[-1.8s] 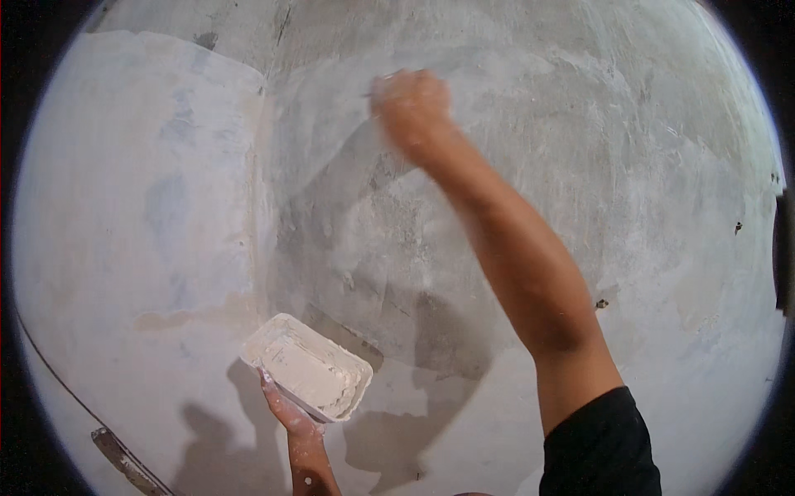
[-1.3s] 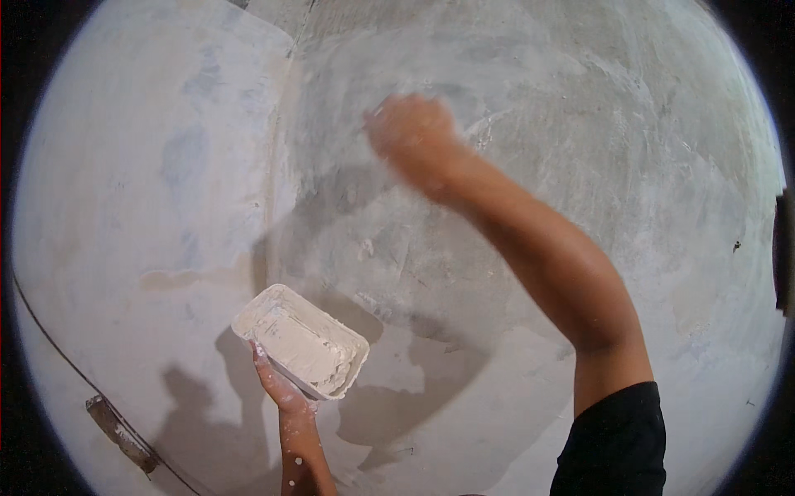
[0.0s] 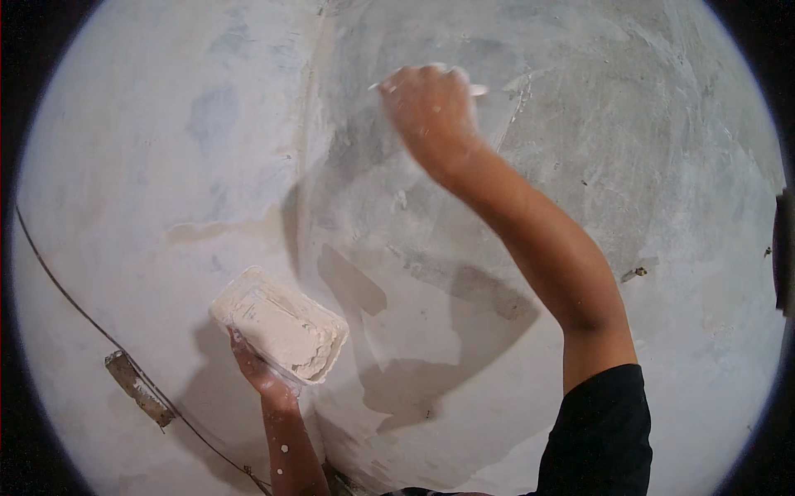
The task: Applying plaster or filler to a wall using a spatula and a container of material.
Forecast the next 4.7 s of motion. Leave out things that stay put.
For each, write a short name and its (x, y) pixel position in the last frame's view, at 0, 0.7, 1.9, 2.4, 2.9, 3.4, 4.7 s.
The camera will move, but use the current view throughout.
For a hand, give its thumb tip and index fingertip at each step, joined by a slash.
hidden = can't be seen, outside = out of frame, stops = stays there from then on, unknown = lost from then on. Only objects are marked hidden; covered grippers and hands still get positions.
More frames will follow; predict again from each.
plaster-covered spatula: (447, 79) (412, 115) (389, 102) (404, 90) (368, 190) outside (358, 275)
left hand: (232, 341)/(242, 307) (228, 322)/(245, 296) (247, 333)/(259, 309) (225, 337)/(236, 313) (235, 316)/(254, 295) (240, 320)/(260, 296) (242, 324)/(257, 303)
right hand: (406, 100)/(399, 88) (377, 160)/(372, 154) (349, 143)/(343, 126) (354, 106)/(350, 97) (330, 219)/(327, 212) (478, 5)/outside (336, 299)/(336, 291)

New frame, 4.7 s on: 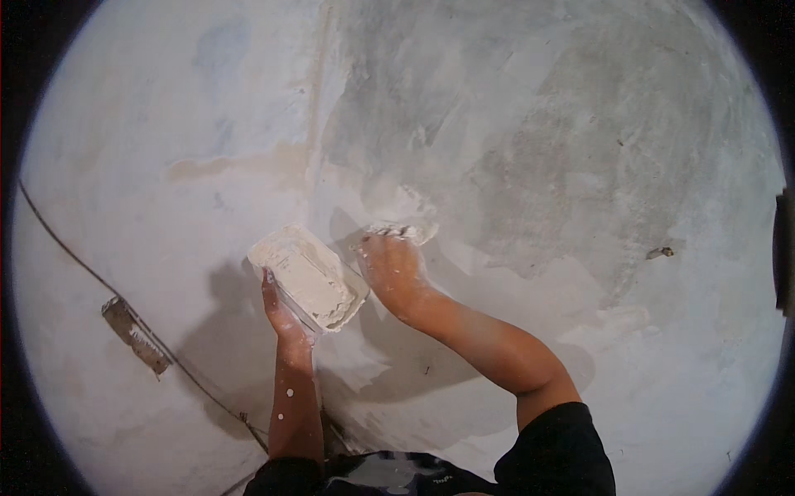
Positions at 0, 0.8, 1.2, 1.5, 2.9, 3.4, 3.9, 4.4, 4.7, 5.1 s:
rectangular plastic tub of plaster: (308, 278) (300, 312) (313, 307) (313, 310) (314, 300) (331, 304) (307, 308) (310, 299) (310, 289) (312, 290)
plaster-covered spatula: (400, 233) (372, 288) (379, 296) (354, 324) (378, 298) (374, 295) (356, 310) (352, 317) (354, 301) (386, 280)
left hand: (264, 274)/(282, 252) (266, 304)/(279, 296) (285, 298)/(293, 293) (295, 301)/(294, 295) (321, 318)/(288, 291) (339, 313)/(305, 292) (284, 321)/(289, 294) (294, 302)/(293, 289) (287, 296)/(293, 282) (280, 291)/(300, 272)
right hand: (372, 257)/(373, 248) (388, 292)/(385, 282) (392, 312)/(392, 297) (368, 348)/(368, 334) (386, 304)/(386, 298) (379, 311)/(384, 298) (370, 315)/(365, 310) (359, 326)/(357, 319) (372, 311)/(369, 304) (385, 302)/(394, 288)

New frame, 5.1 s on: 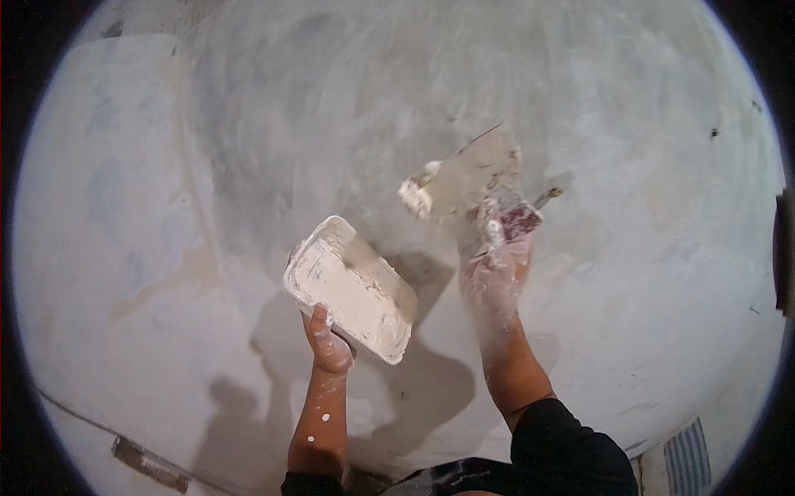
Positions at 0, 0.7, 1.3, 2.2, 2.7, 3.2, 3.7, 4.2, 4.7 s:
rectangular plastic tub of plaster: (350, 289) (347, 266) (342, 270) (337, 276) (332, 278) (339, 280) (331, 284) (346, 289) (334, 299)
plaster-covered spatula: (476, 186) (454, 149) (496, 152) (404, 142) (476, 176) (518, 147) (437, 244) (501, 143) (424, 264)
left hand: (304, 305)/(322, 274) (307, 292)/(321, 253) (298, 302)/(308, 263) (299, 314)/(299, 276) (283, 321)/(295, 278) (299, 317)/(297, 278) (294, 308)/(299, 277) (303, 299)/(323, 271) (291, 311)/(302, 284)
right hand: (490, 216)/(489, 194) (450, 187)/(438, 165) (515, 188)/(500, 163) (418, 183)/(417, 170) (496, 205)/(484, 195) (500, 183)/(503, 167) (439, 278)/(434, 252) (500, 159)/(496, 141) (427, 294)/(419, 267)

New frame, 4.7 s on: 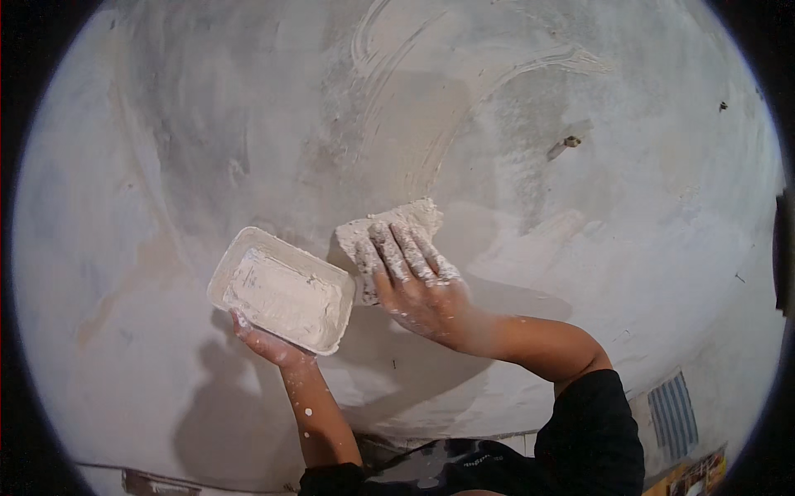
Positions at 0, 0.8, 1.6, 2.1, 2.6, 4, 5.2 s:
rectangular plastic tub of plaster: (282, 290) (280, 296) (278, 289) (269, 300) (262, 311) stops
plaster-covered spatula: (388, 239) (389, 211) (400, 135) (380, 110) (381, 176) (315, 197) (326, 208)
left hand: (230, 315)/(245, 276) (236, 313)/(247, 283) (234, 308)/(248, 271) (230, 319)/(238, 289) (225, 335)/(230, 306) (230, 343)/(232, 320) (225, 341)/(224, 313)
right hand: (395, 278)/(381, 244) (387, 240)/(383, 210) (401, 175)/(386, 150) (386, 146)/(374, 125) (396, 204)/(388, 186) (322, 214)/(311, 201) (318, 242)/(309, 230)

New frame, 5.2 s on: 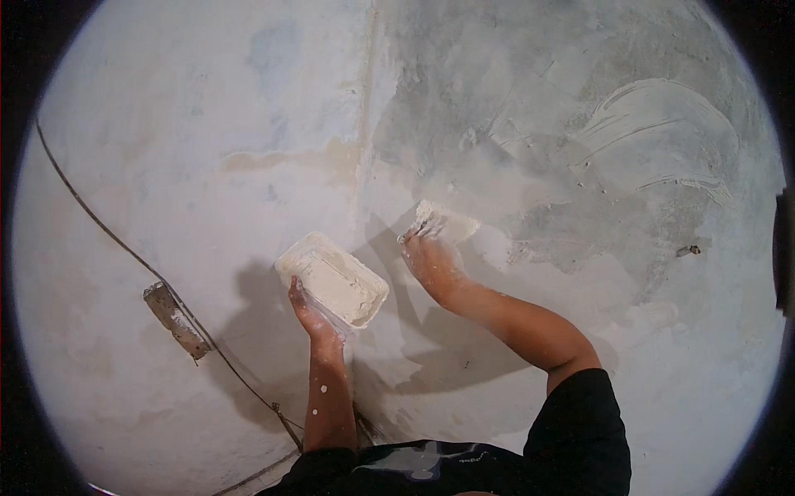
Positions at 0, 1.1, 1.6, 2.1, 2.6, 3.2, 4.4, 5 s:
rectangular plastic tub of plaster: (332, 280) (335, 278) (342, 271) (358, 271) (351, 274) (357, 274) (351, 281) (339, 282)
plaster-covered spatula: (441, 224) (501, 136) (452, 253) (500, 168) (511, 209) (456, 306) (492, 279) (452, 276)
left hand: (290, 281)/(307, 260) (290, 278)/(307, 258) (303, 266)/(324, 246) (316, 266)/(342, 248) (310, 271)/(335, 252) (321, 268)/(346, 255) (310, 278)/(323, 263) (301, 282)/(317, 262)
right hand: (418, 250)/(417, 235) (478, 181)/(474, 159) (432, 278)/(428, 260) (498, 217)/(492, 184) (518, 246)/(515, 232) (436, 320)/(448, 300) (469, 308)/(470, 289) (434, 313)/(428, 301)

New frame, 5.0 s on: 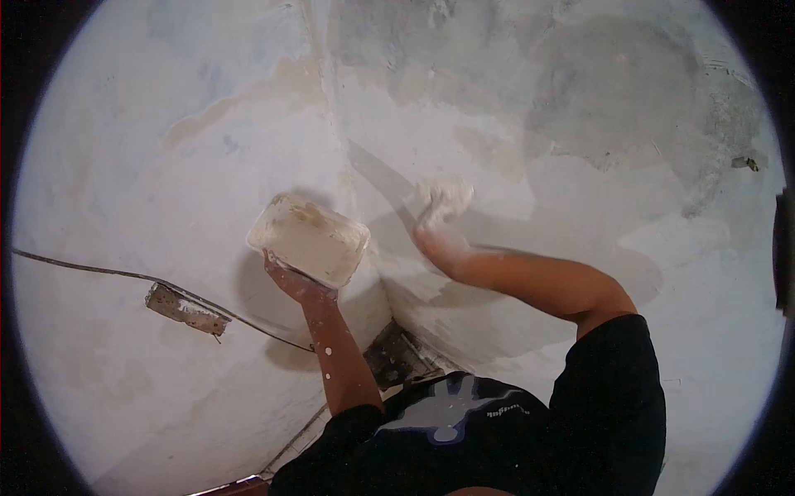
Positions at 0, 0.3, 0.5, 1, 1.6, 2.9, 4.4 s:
rectangular plastic tub of plaster: (308, 239) (299, 247) (297, 246) (288, 251) (305, 254) (385, 228) (395, 230)
plaster-covered spatula: (441, 201) (418, 214) (415, 162) (407, 146) (433, 221) (475, 219) (472, 231)
left hand: (267, 253)/(281, 225) (260, 263)/(272, 237) (263, 262)/(270, 236) (254, 266)/(264, 240) (270, 266)/(281, 241) (343, 223)/(365, 207) (362, 228)/(370, 214)
right hand: (427, 246)/(418, 233) (402, 240)/(398, 230) (403, 213)/(389, 199) (387, 192)/(365, 176) (416, 250)/(406, 240) (478, 240)/(483, 224) (477, 263)/(475, 240)

